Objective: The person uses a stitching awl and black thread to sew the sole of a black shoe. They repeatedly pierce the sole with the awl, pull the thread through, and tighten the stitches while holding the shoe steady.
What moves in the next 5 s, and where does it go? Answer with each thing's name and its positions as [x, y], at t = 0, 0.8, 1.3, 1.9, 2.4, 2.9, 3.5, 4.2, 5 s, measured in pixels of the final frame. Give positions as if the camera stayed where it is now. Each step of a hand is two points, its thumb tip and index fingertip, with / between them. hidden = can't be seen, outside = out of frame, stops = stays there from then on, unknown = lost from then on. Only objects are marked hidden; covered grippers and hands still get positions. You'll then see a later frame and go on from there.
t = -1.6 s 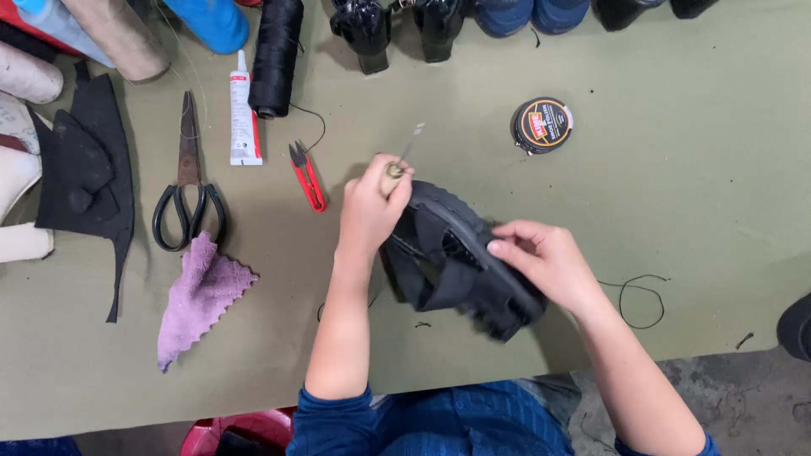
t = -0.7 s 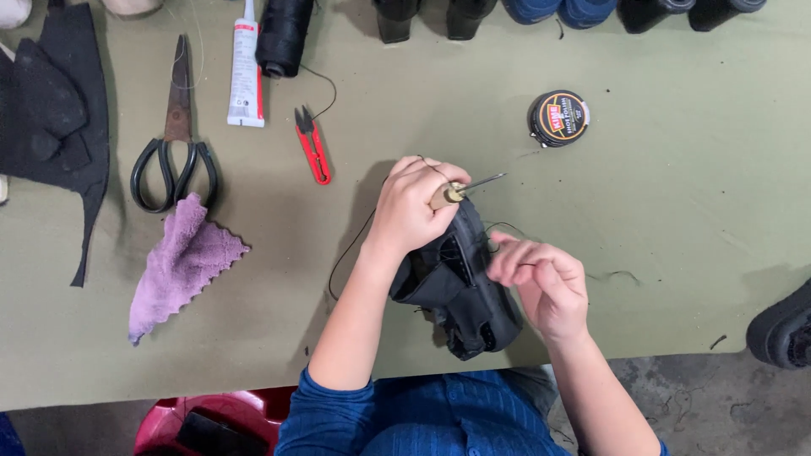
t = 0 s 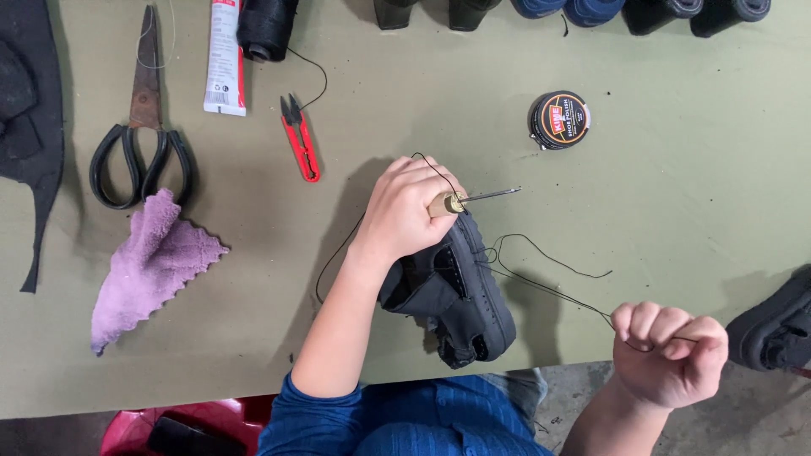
black sandal: [456, 281] [457, 281] [457, 281] [457, 259] [475, 271] [478, 269] [474, 272] [475, 274] [412, 293]
wooden-handled stitching awl: [452, 204] [452, 205] [453, 203] [319, 161] [470, 249] [455, 244] [469, 253] [468, 254] [333, 202]
length of black thread: [558, 291] [605, 302] [571, 265] [581, 218] stops
left hand: [441, 203]/[458, 201] [446, 202]/[458, 200] [445, 201]/[458, 200] [354, 173]/[355, 141] [465, 255]/[473, 240] [465, 249]/[467, 247] [476, 254]/[475, 247] [473, 258]/[477, 250] [381, 196]/[389, 180]
right hand: [700, 332]/[675, 358] [809, 365]/[782, 381] [765, 289]/[756, 304] [475, 273]/[496, 196] [485, 280]/[491, 200] [486, 281]/[490, 206] [487, 275]/[491, 202] [486, 278]/[488, 204] [437, 327]/[438, 278]

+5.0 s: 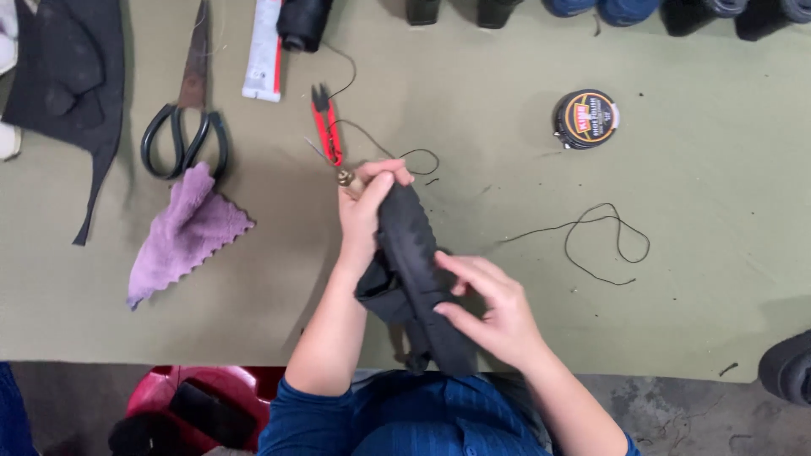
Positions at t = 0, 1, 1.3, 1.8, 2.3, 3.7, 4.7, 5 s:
black sandal: [413, 272] [413, 278] [413, 276] [442, 269] [492, 262] [478, 253] stops
wooden-handled stitching awl: [345, 179] [348, 180] [350, 176] [353, 174] [391, 179] [437, 266] [469, 274] [399, 164]
length of black thread: [596, 222] [564, 281] [622, 319] [662, 311] stops
left hand: [391, 176]/[401, 162] [388, 175]/[401, 173] [387, 170]/[401, 170] [382, 164]/[381, 149] [426, 197]/[426, 149] [423, 293]/[425, 262] [456, 293]/[455, 269] [417, 183]/[403, 180]
right hand: [435, 308]/[439, 258] [687, 432]/[676, 429] outside [533, 300]/[537, 260] [534, 296]/[553, 249] [474, 353]/[485, 297] [483, 333]/[490, 299] [489, 327]/[491, 306]

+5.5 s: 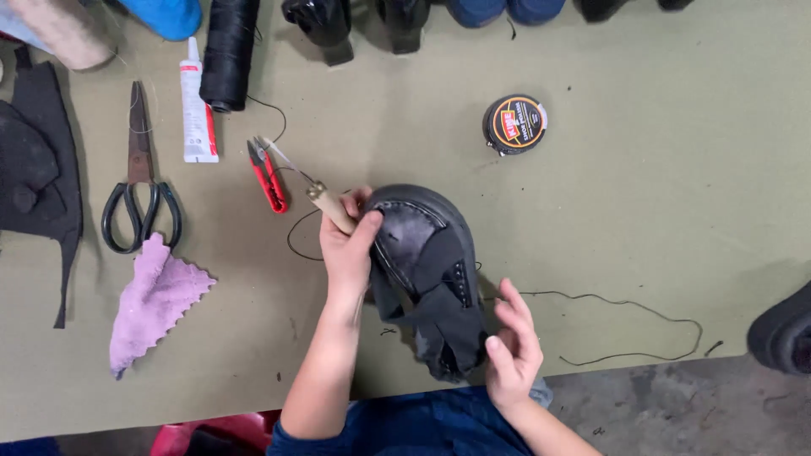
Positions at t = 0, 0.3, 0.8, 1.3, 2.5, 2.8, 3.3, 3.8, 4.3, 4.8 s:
black sandal: [428, 279] [414, 278] [395, 278] [394, 275] [395, 269] [400, 269] [401, 269] [405, 271] [439, 265] [442, 263]
wooden-handled stitching awl: [319, 194] [295, 198] [316, 183] [318, 181] [332, 173] [336, 172] [338, 170] [339, 170] [298, 188] [300, 184]
left hand: [376, 214]/[355, 218] [340, 215]/[336, 214] [347, 196]/[349, 202] [352, 193]/[351, 199] [366, 190]/[362, 187] [370, 191]/[366, 184] [372, 190]/[370, 184] [371, 192]/[370, 185] [339, 198]/[337, 197] [341, 202]/[341, 197]
right hand: [492, 337]/[498, 308] [448, 352]/[467, 287] [423, 365]/[436, 306] [424, 362]/[443, 304] [396, 363]/[433, 291] [403, 369]/[437, 290] [403, 373]/[435, 289] [411, 369]/[439, 295] [514, 319]/[512, 273] [515, 324]/[515, 274]

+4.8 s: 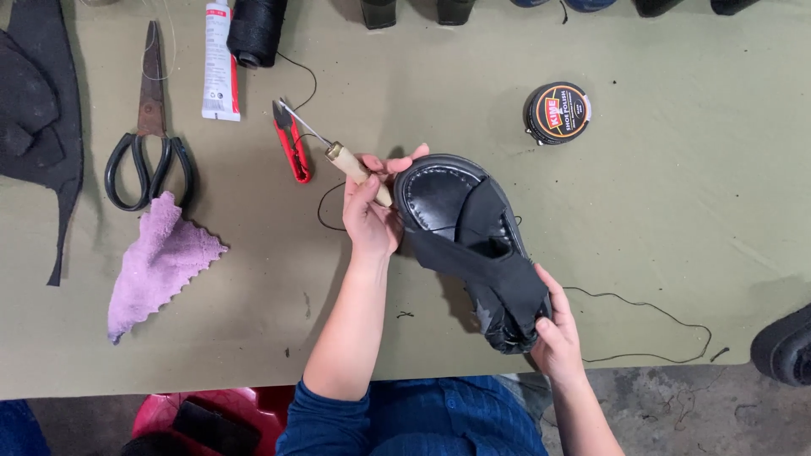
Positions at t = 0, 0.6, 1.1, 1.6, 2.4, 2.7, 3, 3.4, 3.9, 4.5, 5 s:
black sandal: [473, 251] [456, 249] [457, 245] [454, 253] [444, 250] [444, 255] [460, 253] [437, 247] [433, 250] [434, 241] [428, 247]
wooden-handled stitching awl: [337, 153] [336, 143] [363, 152] [399, 211] [325, 168] [396, 220] [477, 202] [412, 266] [412, 277] [428, 273] [436, 270]
left hand: [378, 177]/[379, 172] [364, 163]/[368, 158] [391, 168]/[388, 165] [418, 203]/[419, 198] [349, 189]/[368, 177] [394, 233]/[405, 235] [480, 220]/[473, 223] [410, 284]/[413, 280] [404, 300]/[395, 280] [414, 289]/[415, 262] [434, 286]/[429, 246]
right hand: [539, 319]/[537, 269] [502, 325]/[506, 281] [515, 306]/[507, 302] [488, 307]/[504, 303] [484, 308]/[473, 278] [483, 310]/[469, 282] [486, 310]/[475, 282] [436, 334]/[432, 276] [410, 369]/[419, 283] [430, 372]/[418, 290] [431, 363]/[417, 296]

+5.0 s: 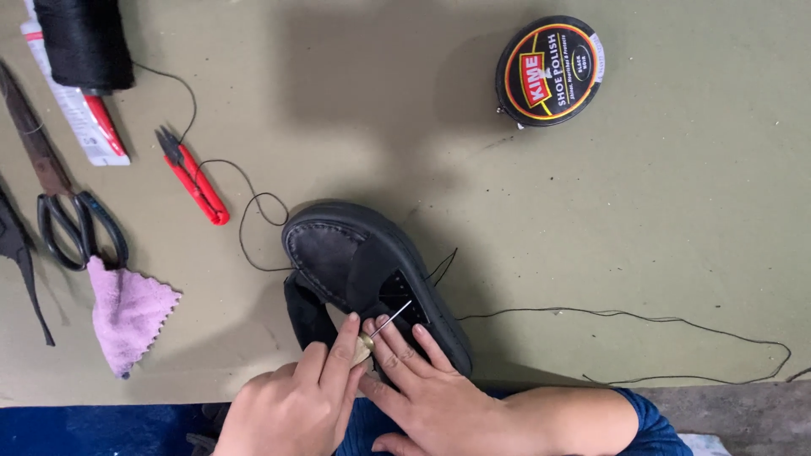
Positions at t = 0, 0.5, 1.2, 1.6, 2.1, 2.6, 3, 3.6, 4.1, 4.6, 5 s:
black sandal: [374, 285] [370, 285] [371, 284] [374, 278] [373, 279] [372, 280] [373, 279] [374, 277] [375, 277] [373, 281] [387, 268]
wooden-handled stitching awl: [362, 345] [362, 335] [369, 327] [375, 322] [380, 318] [381, 317] [384, 313] [394, 307] [400, 306] [406, 301] [390, 305]
left hand: [362, 363]/[350, 316] [361, 355]/[357, 303] [367, 345]/[359, 298] [374, 336]/[363, 292] [379, 330]/[369, 290] [377, 330]/[370, 287] [380, 328]/[373, 287] [386, 317]/[383, 281] [370, 305]/[391, 277] [371, 300]/[399, 276] [382, 314]/[387, 282]
right hand: [370, 443]/[353, 364] [368, 421]/[358, 369] [369, 403]/[363, 367] [381, 384]/[366, 360] [386, 389]/[364, 357] [386, 384]/[366, 358] [391, 376]/[366, 355] [386, 383]/[366, 358] [390, 382]/[368, 354] [395, 382]/[368, 358] [421, 424]/[374, 406]

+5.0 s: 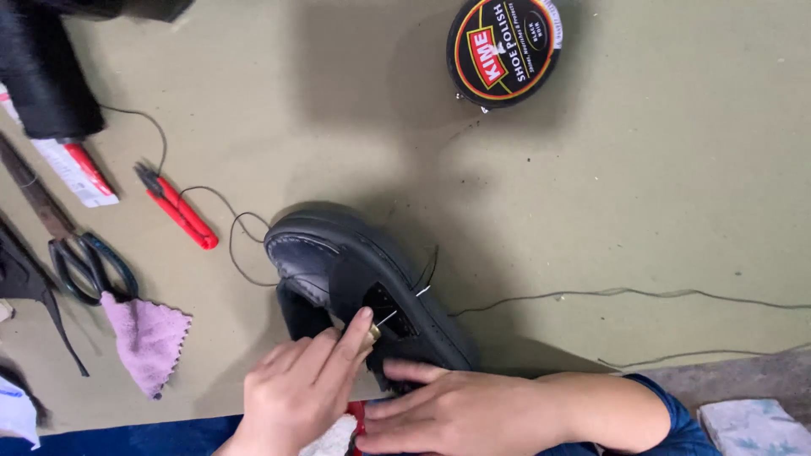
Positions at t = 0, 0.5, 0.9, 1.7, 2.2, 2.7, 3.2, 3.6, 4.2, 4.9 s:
black sandal: [365, 294] [340, 338] [323, 366] [329, 371] [336, 365] [347, 359] [368, 358] [370, 357] [372, 353] [359, 357]
wooden-handled stitching awl: [373, 332] [327, 362] [319, 370] [308, 386] [319, 381] [329, 375] [351, 377] [353, 375] [355, 372] [381, 369]
length of black thread: [672, 294] [672, 294] [672, 294] [672, 294] [542, 295] [533, 294] [501, 291] [487, 308] [482, 308] [495, 274]
left hand: [366, 342]/[366, 309] [323, 378]/[322, 334] [309, 374]/[313, 352] [307, 392]/[306, 368] [313, 385]/[314, 364] [320, 376]/[320, 362] [344, 377]/[342, 369] [347, 377]/[344, 366] [348, 373]/[344, 364] [390, 381]/[369, 359]
right hand: outside/[362, 445] outside outside [383, 381]/[366, 317] [472, 406]/[468, 405] [512, 453]/[496, 431] [422, 403]/[434, 381] [394, 435]/[393, 432] [388, 432]/[387, 437] [434, 400]/[409, 401]

